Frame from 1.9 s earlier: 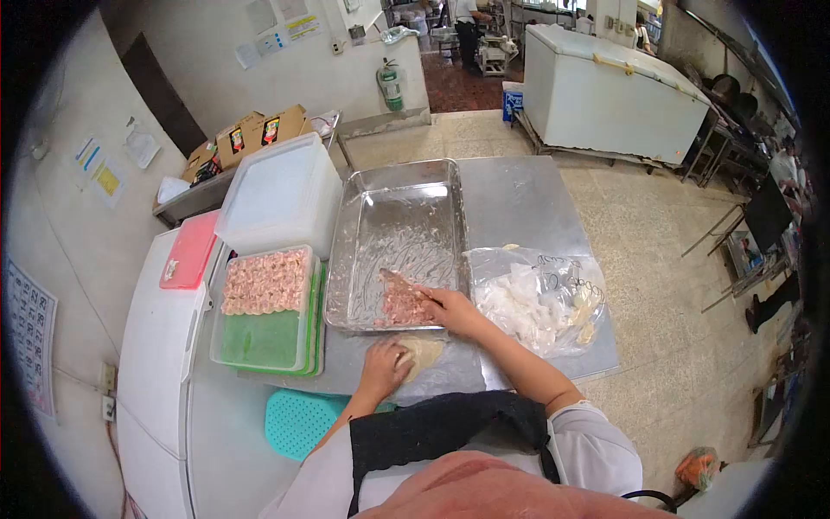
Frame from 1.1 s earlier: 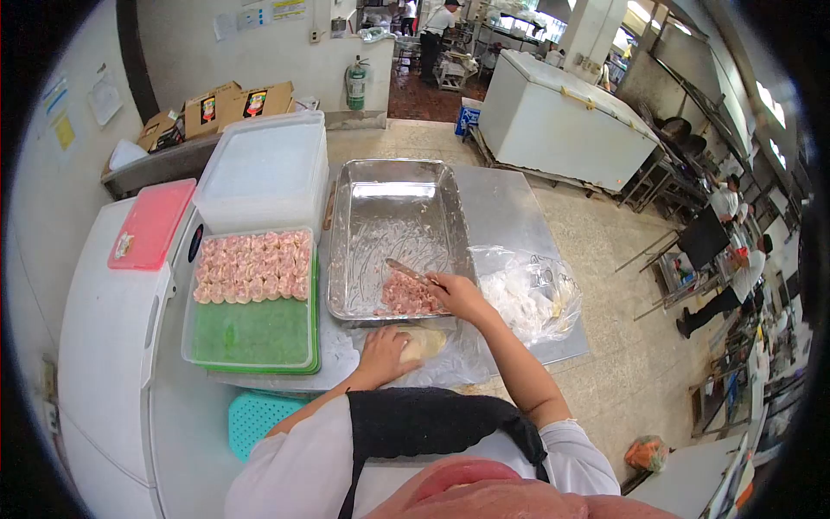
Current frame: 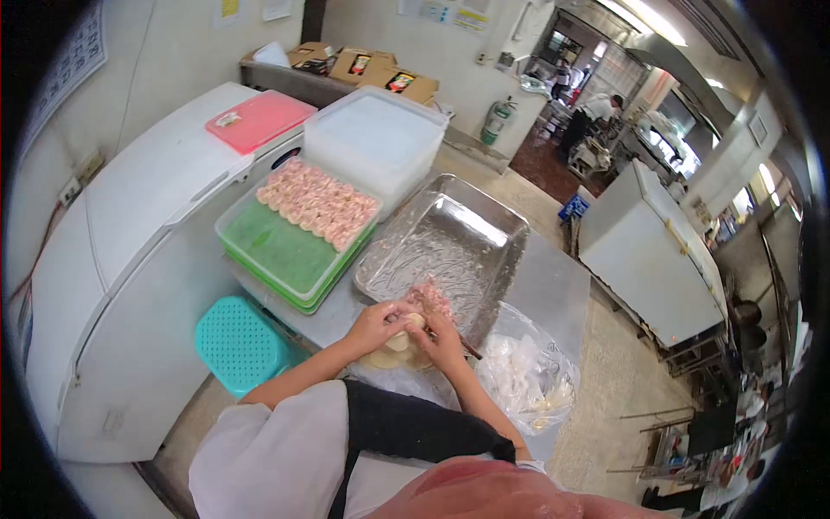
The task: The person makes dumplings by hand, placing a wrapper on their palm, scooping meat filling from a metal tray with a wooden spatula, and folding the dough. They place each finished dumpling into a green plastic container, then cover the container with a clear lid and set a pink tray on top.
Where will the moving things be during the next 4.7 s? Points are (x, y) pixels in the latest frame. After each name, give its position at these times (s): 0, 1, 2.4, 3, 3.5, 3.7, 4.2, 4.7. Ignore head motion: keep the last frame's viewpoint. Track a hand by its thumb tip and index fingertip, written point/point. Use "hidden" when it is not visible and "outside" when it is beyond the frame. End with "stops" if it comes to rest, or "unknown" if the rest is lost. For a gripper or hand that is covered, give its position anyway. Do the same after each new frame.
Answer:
clear plastic lid with label: (259, 121) (259, 121) (255, 120) (254, 100) (299, 35) (388, 48) (428, 12) (301, 28)
crumpled dough wrapper: (412, 322) (415, 323) (382, 320) (382, 322) (386, 327) (400, 336) (439, 363) (438, 364)
left hand: (407, 318)/(409, 311) (409, 314)/(407, 310) (260, 139)/(263, 134) (233, 104)/(234, 99) (239, 59)/(237, 60) (306, 79)/(304, 78) (401, 92)/(401, 91) (390, 107)/(391, 108)
right hand: (408, 326)/(416, 315) (428, 315)/(425, 310) (389, 331)/(392, 325) (390, 332)/(392, 326) (393, 332)/(395, 324) (406, 340)/(407, 332) (438, 363)/(439, 352) (434, 364)/(434, 354)

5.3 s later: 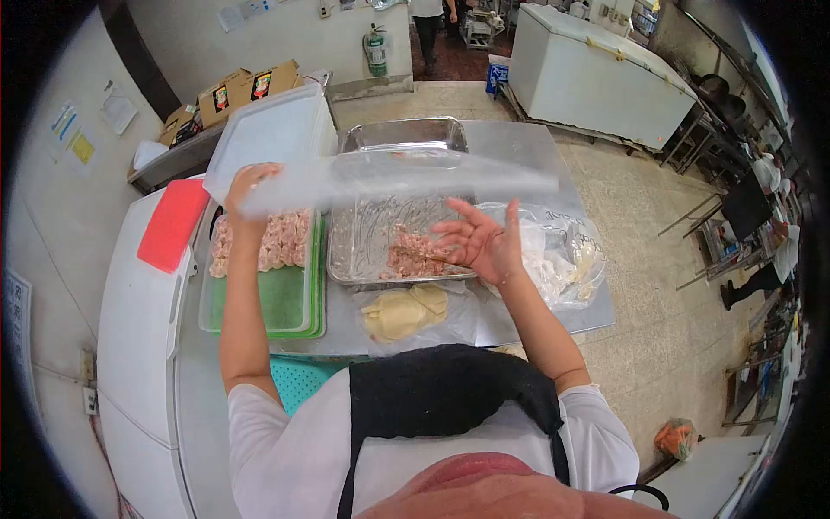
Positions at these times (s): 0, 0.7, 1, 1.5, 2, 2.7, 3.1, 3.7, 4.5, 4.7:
clear plastic lid with label: (396, 182) (473, 212) (440, 227) (377, 260) (285, 246) (279, 254) (285, 260) (325, 245) (342, 228) (353, 228)
left hand: (272, 173)/(271, 164) (326, 201)/(316, 195) (362, 257)/(366, 248) (279, 297)/(276, 279) (220, 279)/(217, 268) (205, 238)/(209, 237) (196, 236)/(202, 237) (177, 241)/(175, 237) stops
right hand: (509, 193)/(444, 204) (561, 209)/(542, 199) (542, 211)/(522, 202) (513, 234)/(487, 222) (395, 248)/(383, 242) (363, 257)/(358, 257) (368, 250)/(364, 249) (397, 238)/(394, 238) (414, 229)/(414, 227) (426, 234)/(426, 232)

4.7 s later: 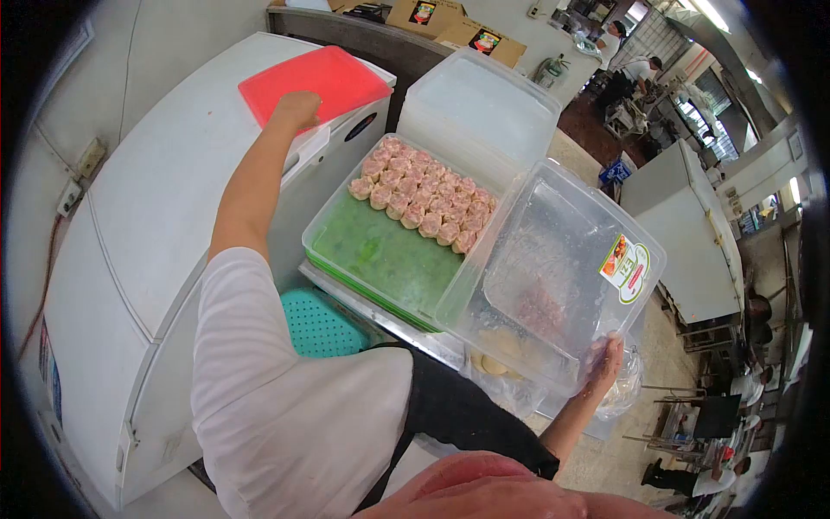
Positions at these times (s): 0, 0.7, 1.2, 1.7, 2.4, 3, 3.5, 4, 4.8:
clear plastic lid with label: (551, 276) (545, 286) (543, 256) (396, 130) (323, 92) (342, 71) (359, 151) (598, 242) (685, 322)
pink-red plastic tray: (313, 86) (307, 85) (306, 94) (306, 94) (306, 94) (320, 85) (353, 182) (597, 273) (684, 326)
left hand: (313, 115)/(312, 107) (309, 98)/(308, 99) (338, 117)/(336, 113) (185, 207)/(166, 196) (192, 212)/(170, 196) (192, 203)/(172, 191) (208, 197)/(243, 178) (482, 190)/(499, 175) (526, 302)/(508, 261)
right hand: (615, 336)/(608, 331) (610, 342)/(602, 336) (616, 310)/(609, 305) (490, 150)/(481, 138) (341, 107)/(349, 109) (361, 73)/(375, 60) (453, 222)/(474, 174) (650, 326)/(655, 306) (684, 348)/(686, 350)

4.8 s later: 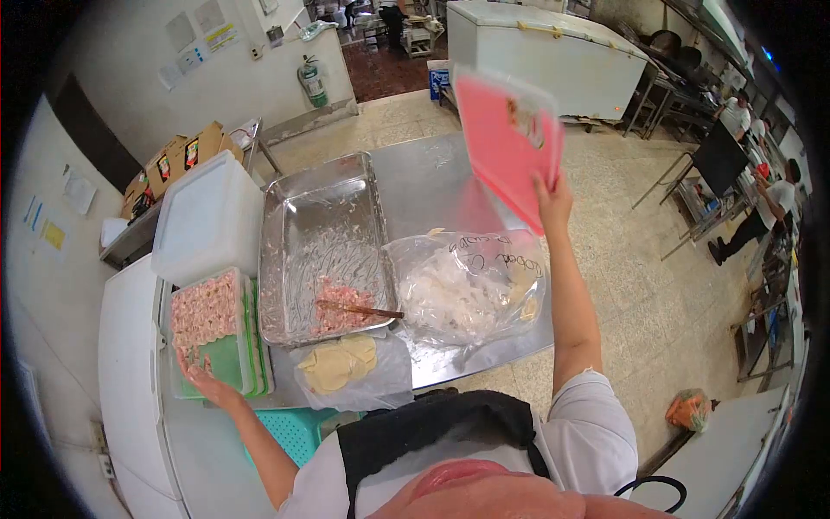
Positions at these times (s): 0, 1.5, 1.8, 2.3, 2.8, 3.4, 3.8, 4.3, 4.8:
wooden spatula: (359, 309) (359, 309) (359, 309) (359, 309) (359, 309) (346, 305) (340, 284) (357, 288) (351, 292)
clear plastic lid with label: (511, 147) (446, 178) (445, 178) (433, 168) stops
pink-red plastic tray: (507, 153) (444, 181) (444, 181) (432, 171) stops
left hand: (187, 364)/(178, 346) (214, 419)/(203, 406) (222, 418)/(208, 407) (227, 408)/(211, 397) (246, 390)/(234, 381) (318, 376)/(314, 365) (310, 363)/(310, 353) (324, 363)/(321, 354) (317, 364)/(311, 358)
right hand: (534, 172)/(546, 168) (494, 156)/(502, 141) (500, 208)/(496, 187) (496, 199)/(496, 197) (522, 182)/(523, 173) (358, 309)/(351, 303) (340, 284)/(350, 278) (354, 286)/(375, 282) (347, 291)/(350, 289)

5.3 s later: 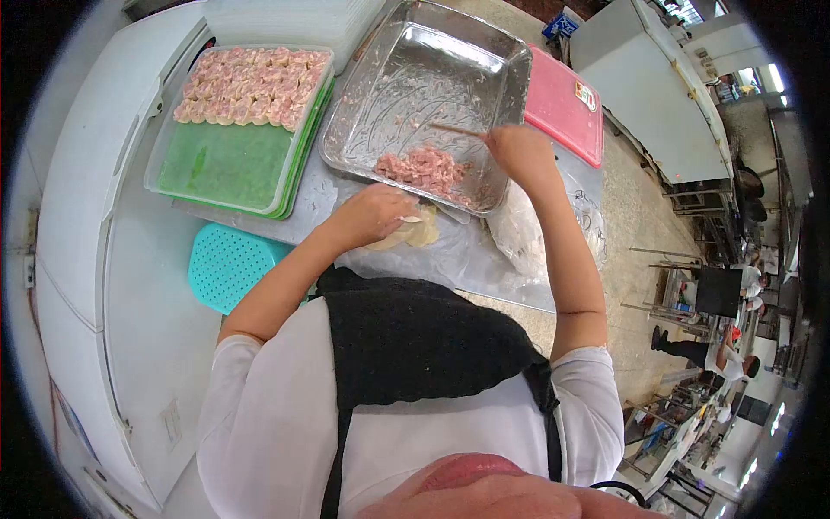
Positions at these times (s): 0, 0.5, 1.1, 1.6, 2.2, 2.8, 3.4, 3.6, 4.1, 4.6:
wooden spatula: (472, 132) (443, 139) (453, 153) (436, 191) (452, 167) (455, 176) (451, 178) (458, 186) (472, 158) (432, 162)
round dumpling wrapper: hidden hidden (400, 187) (396, 209) (394, 216) (386, 203) (387, 216) (393, 224) (408, 152) (383, 139)
left hand: (397, 219)/(415, 209) (408, 219)/(423, 211) (394, 171)/(401, 167) (395, 197)/(396, 193) (395, 202)/(400, 196) (379, 179)/(380, 180) (383, 200)/(388, 198) (408, 206)/(412, 198) (393, 127)/(410, 124) (355, 100)/(392, 109)
right hand: (492, 142)/(499, 147) (453, 139)/(456, 139) (465, 150)/(455, 168) (439, 190)/(449, 195) (465, 167)/(471, 169) (465, 178)/(467, 178) (442, 168)/(451, 178) (459, 183)/(473, 189) (480, 165)/(468, 178) (447, 181)/(449, 170)

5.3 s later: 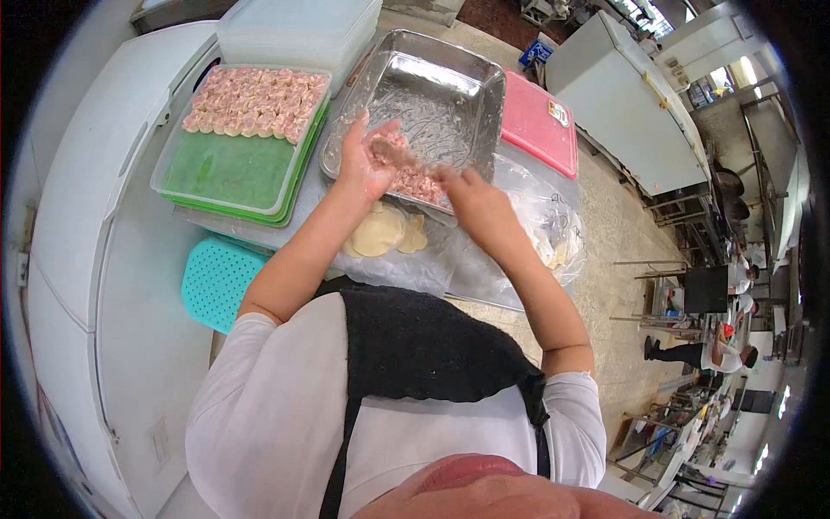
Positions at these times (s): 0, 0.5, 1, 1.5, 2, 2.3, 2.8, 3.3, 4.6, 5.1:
wooden spatula: (421, 166) (457, 174) (462, 172) (466, 189) (476, 177) (455, 189) (362, 167) (419, 188) (448, 160) (435, 191)
round dumpling wrapper: (386, 147) (418, 158) (422, 162) (439, 178) (403, 172) (425, 178) (325, 155) (244, 154) (294, 148) (294, 148)
left hand: (360, 110)/(389, 118) (432, 174)/(433, 129) (396, 119)/(430, 144) (455, 194)/(454, 175) (424, 189)/(413, 166) (438, 195)/(437, 174) (351, 178)/(346, 154) (251, 166)/(250, 141) (383, 209)/(384, 201) (400, 208)/(396, 203)
right hand: (450, 189)/(448, 174) (492, 193)/(484, 186) (495, 184)/(492, 169) (495, 197)/(484, 185) (497, 183)/(497, 176) (488, 199)/(477, 188) (407, 180)/(404, 167) (424, 215)/(419, 207) (458, 161)/(469, 165) (448, 193)/(448, 195)

